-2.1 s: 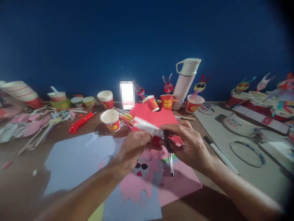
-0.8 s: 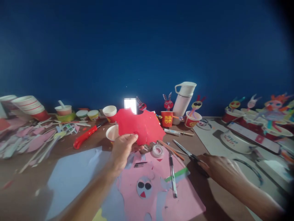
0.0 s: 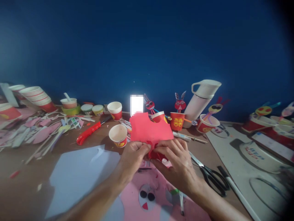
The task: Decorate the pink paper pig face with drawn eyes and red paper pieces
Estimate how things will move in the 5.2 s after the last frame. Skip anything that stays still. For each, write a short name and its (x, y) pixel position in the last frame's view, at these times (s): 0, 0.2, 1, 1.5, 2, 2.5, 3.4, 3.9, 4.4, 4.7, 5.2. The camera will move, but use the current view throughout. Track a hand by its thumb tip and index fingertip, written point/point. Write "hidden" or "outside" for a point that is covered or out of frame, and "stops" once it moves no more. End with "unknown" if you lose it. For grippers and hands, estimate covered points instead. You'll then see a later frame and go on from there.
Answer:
large red paper sheet: (151, 132) (151, 132) (150, 134) (151, 134) (151, 131) (150, 130) (150, 131) (151, 130) (150, 128) (154, 130) (158, 130)
left hand: (151, 145)/(146, 156) (151, 146)/(146, 156) (152, 146)/(151, 155) (152, 146)/(152, 155) (152, 147)/(154, 156) (148, 148)/(156, 151) (154, 153)/(158, 149) (154, 151)/(157, 151) (150, 144)/(148, 147) (153, 148)/(153, 150) (153, 152)/(158, 149)
right hand: (153, 157)/(154, 153) (153, 157)/(155, 154) (154, 156)/(155, 153) (155, 157)/(155, 154) (156, 155)/(154, 147) (158, 154)/(155, 147) (158, 154)/(154, 147) (158, 156)/(154, 145) (158, 152)/(155, 159) (158, 152)/(159, 158) (161, 152)/(166, 158)

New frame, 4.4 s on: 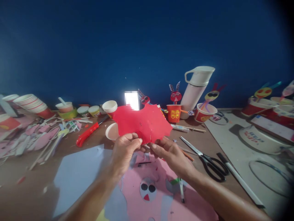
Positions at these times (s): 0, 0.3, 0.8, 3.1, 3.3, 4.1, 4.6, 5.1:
black-handled scissors: (204, 158) (204, 158) (204, 158) (204, 158) (203, 158) (181, 164) (154, 171) (149, 165)
large red paper sheet: (143, 123) (147, 125) (150, 125) (142, 122) (142, 122) (139, 118) (140, 119) (143, 123)
left hand: (144, 140)/(142, 143) (148, 143)/(147, 145) (148, 146)/(152, 143) (143, 137)/(140, 140) (143, 138)/(141, 141) (135, 135)/(133, 142) (138, 138)/(138, 145) (142, 140)/(143, 146)
right hand: (152, 146)/(151, 153) (152, 146)/(154, 152) (155, 145)/(160, 151) (213, 165)/(207, 157) (212, 165)/(206, 158) unknown

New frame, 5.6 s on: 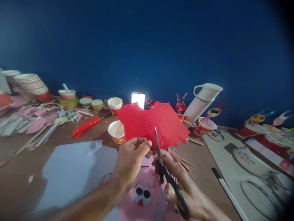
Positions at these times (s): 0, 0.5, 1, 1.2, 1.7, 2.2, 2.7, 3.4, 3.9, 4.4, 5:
black-handled scissors: (164, 167) (163, 166) (163, 166) (163, 165) (163, 165) (163, 165) (163, 165) (163, 165) (167, 168) (173, 172) (176, 175)
large red paper sheet: (153, 125) (153, 125) (153, 125) (153, 125) (153, 124) (152, 124) (152, 124) (151, 125) (159, 127) (169, 136) (174, 139)
left hand: (151, 142)/(150, 147) (151, 143)/(150, 147) (151, 142)/(150, 146) (151, 142)/(151, 146) (150, 143)/(152, 149) (150, 143)/(150, 150) (150, 142)/(150, 150) (150, 142)/(150, 148) (151, 144)/(151, 151) (159, 154)/(158, 157) (161, 158)/(159, 163)
right hand: (163, 187)/(152, 161) (160, 186)/(152, 162) (161, 183)/(155, 160) (161, 182)/(153, 163) (159, 182)/(157, 174) (159, 183)/(160, 178) (159, 184)/(156, 175) (158, 183)/(155, 178) (166, 188)/(162, 178) (174, 193)/(167, 184) (180, 198)/(173, 190)

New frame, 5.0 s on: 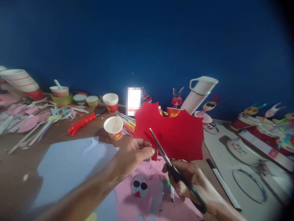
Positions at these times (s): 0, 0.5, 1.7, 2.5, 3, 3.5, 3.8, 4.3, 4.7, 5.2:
black-handled scissors: (171, 167) (173, 170) (181, 179) (186, 179) (188, 178) (194, 180) (197, 183) (202, 186) (199, 186) (199, 186)
large red paper sheet: (169, 132) (162, 139) (173, 143) (174, 146) (171, 149) (171, 153) (170, 154) (163, 165) (162, 166) (161, 168)
left hand: (156, 151)/(153, 156) (157, 153)/(157, 156) (161, 166)/(156, 167) (162, 171)/(157, 173) (162, 171)/(157, 173) (161, 178)/(158, 173) (160, 178)/(159, 173) (160, 182)/(160, 183) (160, 183)/(164, 183) (158, 182)/(158, 182)
right hand: (173, 188)/(168, 181) (187, 175)/(162, 183) (191, 203)/(180, 196) (197, 208)/(184, 192) (198, 208)/(189, 196) (211, 208)/(190, 194) (218, 209)/(192, 196) outside/(201, 202) outside/(202, 202) outside/(200, 200)

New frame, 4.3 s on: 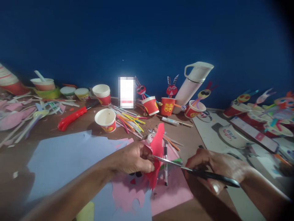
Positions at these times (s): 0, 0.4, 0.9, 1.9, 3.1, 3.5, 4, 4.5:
black-handled scissors: (191, 171) (189, 171) (188, 171) (194, 142) (188, 144) stops
large red paper sheet: (156, 153) (155, 155) (154, 156) (152, 152) hidden (101, 153) stops
small red paper piece: hidden hidden hidden hidden hidden hidden (113, 182) (145, 167)
left hand: (152, 169)/(152, 171) (152, 171)/(156, 170) (150, 170)/(150, 170) (146, 151)/(143, 153) unknown
right hand: (216, 201)/(191, 184) (213, 206)/(192, 184) (208, 200)/(190, 183) (195, 147)/(192, 140) (193, 150)/(194, 150) (187, 147)/(186, 143) (155, 157)/(152, 160) (149, 166)/(152, 170)

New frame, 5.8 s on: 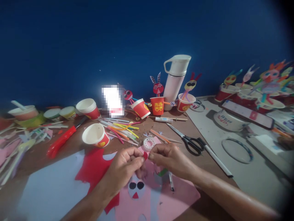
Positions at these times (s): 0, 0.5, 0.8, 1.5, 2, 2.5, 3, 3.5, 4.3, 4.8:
black-handled scissors: (186, 139) (185, 138) (185, 139) (163, 160) (151, 164) (146, 164) (146, 166) (147, 166) (148, 166) (149, 167)
small red paper piece: (146, 156) (141, 152) (137, 150) (133, 148) (132, 147) (131, 148) (131, 149) stops
left hand: (145, 158)/(144, 163) (141, 154)/(138, 159) (138, 153)/(135, 156) (133, 151)/(132, 154) (132, 151)/(132, 155) (133, 152)/(132, 154) (131, 154)/(130, 158) stops
right hand: (151, 153)/(154, 162) (190, 142)/(187, 139) (194, 145)/(190, 141) (171, 187)/(158, 156) (153, 189)/(147, 161) (147, 191)/(141, 165) (146, 190)/(142, 168) (149, 189)/(143, 167) (150, 193)/(146, 172) (153, 190)/(147, 173)

